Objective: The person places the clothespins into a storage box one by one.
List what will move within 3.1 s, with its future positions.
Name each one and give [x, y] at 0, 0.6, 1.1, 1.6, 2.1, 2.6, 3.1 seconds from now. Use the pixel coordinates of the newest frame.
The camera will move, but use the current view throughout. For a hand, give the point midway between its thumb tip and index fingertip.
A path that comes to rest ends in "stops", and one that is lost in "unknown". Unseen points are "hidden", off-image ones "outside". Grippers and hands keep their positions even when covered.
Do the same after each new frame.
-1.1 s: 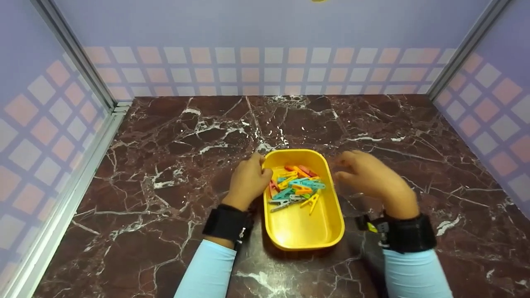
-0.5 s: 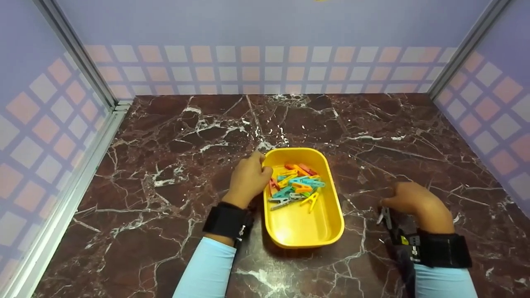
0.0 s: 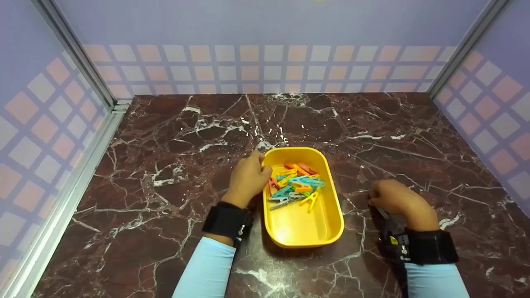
gray clothespin: [382, 212] hidden hidden [345, 184] [346, 183] [344, 171] [312, 171]
right hand: [369, 198] [340, 178] [333, 178] [347, 184] [348, 185] [345, 173] [308, 172]

